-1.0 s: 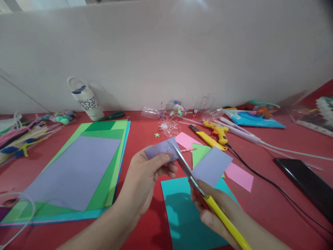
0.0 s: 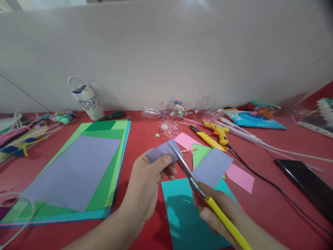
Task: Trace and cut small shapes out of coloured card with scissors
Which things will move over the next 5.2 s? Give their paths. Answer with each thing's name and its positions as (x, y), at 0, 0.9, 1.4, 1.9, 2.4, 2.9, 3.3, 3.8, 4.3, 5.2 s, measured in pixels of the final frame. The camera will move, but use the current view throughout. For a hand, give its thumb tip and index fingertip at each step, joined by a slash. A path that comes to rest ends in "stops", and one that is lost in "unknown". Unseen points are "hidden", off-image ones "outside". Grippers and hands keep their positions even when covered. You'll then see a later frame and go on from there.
yellow-handled scissors: (206, 198) (206, 200) (207, 200) (207, 200) (207, 200) (206, 199) (206, 198) (206, 190) (209, 184) (222, 174)
small purple card with traced shape: (164, 151) (164, 153) (165, 154) (165, 154) (165, 154) (164, 154) (164, 154) (160, 142) (159, 145) (188, 180)
left hand: (174, 155)/(174, 160) (174, 158)/(174, 164) (175, 159)/(176, 167) (175, 158)/(176, 165) (175, 158)/(176, 165) (174, 158)/(175, 165) (173, 158)/(175, 166) (167, 149)/(162, 149) (158, 146)/(154, 149) (192, 184)/(190, 186)
right hand: (196, 205)/(199, 210) (191, 202)/(198, 211) (190, 203)/(197, 212) (191, 202)/(200, 213) (191, 202)/(201, 211) (190, 202)/(199, 211) (191, 202)/(199, 211) (195, 195)/(201, 206) (199, 188)/(208, 203) (200, 180)/(209, 197)

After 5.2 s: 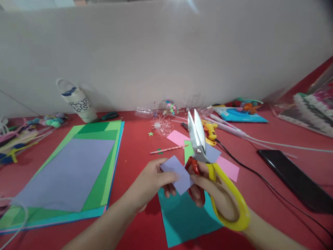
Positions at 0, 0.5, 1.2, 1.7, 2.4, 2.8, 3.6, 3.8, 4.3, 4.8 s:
yellow-handled scissors: (207, 165) (202, 173) (199, 187) (197, 190) stops
small purple card with traced shape: (177, 174) (156, 153) (157, 139) (157, 141) stops
left hand: (181, 177)/(179, 178) (162, 160)/(161, 161) (164, 153)/(160, 155) (160, 156)/(161, 157) (161, 155)/(160, 158) (161, 156)/(161, 158) (161, 154)/(159, 156) (160, 153)/(159, 155) (160, 154)/(158, 158) (161, 157)/(160, 159)
right hand: (188, 173)/(196, 187) (193, 182)/(194, 187) (188, 203)/(188, 200) (191, 203)/(190, 202) (191, 210)/(187, 205) (190, 205)/(191, 205) (187, 203)/(192, 204) (187, 199)/(192, 203) (187, 199)/(191, 202) (182, 200)/(189, 201)

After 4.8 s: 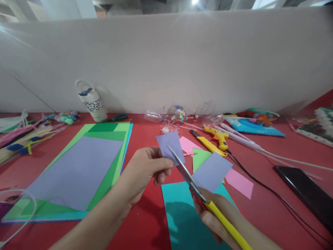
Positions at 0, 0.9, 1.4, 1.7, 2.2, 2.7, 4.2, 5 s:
yellow-handled scissors: (206, 202) (206, 201) (206, 199) (231, 181) (240, 177) (225, 185) (209, 200) (209, 200)
small purple card with traced shape: (170, 147) (170, 148) (156, 135) (195, 176) (209, 177) (196, 185) (166, 150) (166, 150)
purple card offcut: hidden hidden hidden hidden (196, 202) (191, 209) (187, 214) (187, 214)
left hand: (172, 163)/(172, 165) (173, 162)/(172, 164) (162, 148)/(157, 153) (194, 190)/(192, 190) (201, 201)/(195, 206) (201, 198)/(206, 194) (175, 158)/(173, 162) (175, 159)/(173, 163)
right hand: (192, 212)/(198, 214) (198, 210)/(204, 214) (188, 207)/(195, 212) (205, 185)/(210, 202) (209, 179)/(219, 192) (198, 189)/(206, 204) (199, 211)/(204, 215) (201, 209)/(205, 214)

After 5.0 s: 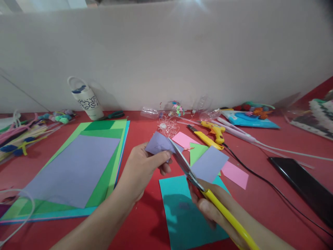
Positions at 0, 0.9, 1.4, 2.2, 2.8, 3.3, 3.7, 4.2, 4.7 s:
small purple card with traced shape: (162, 145) (161, 145) (162, 145) (160, 148) (166, 153) (163, 152) (165, 155) (166, 156) (167, 157)
right hand: (196, 201)/(200, 205) (198, 197)/(203, 204) (197, 199)/(199, 204) (195, 204)/(199, 203) (203, 205)/(194, 199) (199, 205)/(198, 205) (204, 205)/(203, 206) (204, 204)/(201, 207) (196, 201)/(201, 208)

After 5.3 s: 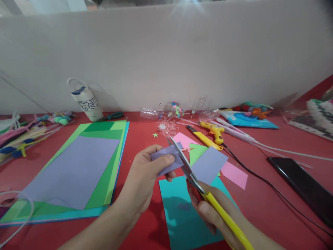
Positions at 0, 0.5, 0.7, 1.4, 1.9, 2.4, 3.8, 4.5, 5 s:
yellow-handled scissors: (204, 194) (205, 194) (206, 194) (218, 181) (222, 177) (222, 173) (205, 196) stops
small purple card with traced shape: (167, 158) (168, 157) (167, 157) (184, 187) (190, 173) (193, 171) (168, 140) stops
left hand: (175, 157)/(172, 161) (176, 156)/(171, 161) (177, 156)/(170, 160) (191, 200)/(192, 174) (202, 192)/(200, 187) (200, 191)/(203, 184) (166, 153)/(164, 159) stops
right hand: (196, 201)/(200, 209) (195, 198)/(200, 207) (194, 197)/(199, 207) (194, 185)/(207, 194) (199, 180)/(210, 199) (200, 177)/(216, 200) (193, 208)/(197, 209) (194, 201)/(197, 208) (194, 202)/(200, 209)

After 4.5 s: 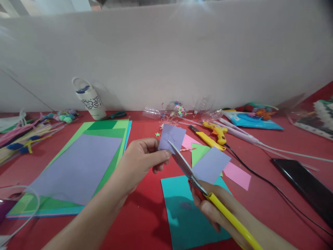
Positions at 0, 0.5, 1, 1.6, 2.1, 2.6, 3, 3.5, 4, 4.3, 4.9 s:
small purple card with traced shape: (171, 140) (171, 139) (170, 139) (170, 140) (166, 144) (166, 143) (168, 142) (173, 142) stops
right hand: (197, 199)/(199, 207) (197, 200)/(202, 208) (199, 197)/(203, 206) (195, 200)/(203, 205) (201, 206)/(200, 206) (205, 206)/(202, 207) (200, 200)/(201, 203) (199, 206)/(202, 206) (199, 206)/(201, 205) (201, 208)/(201, 207) (193, 205)/(197, 205)

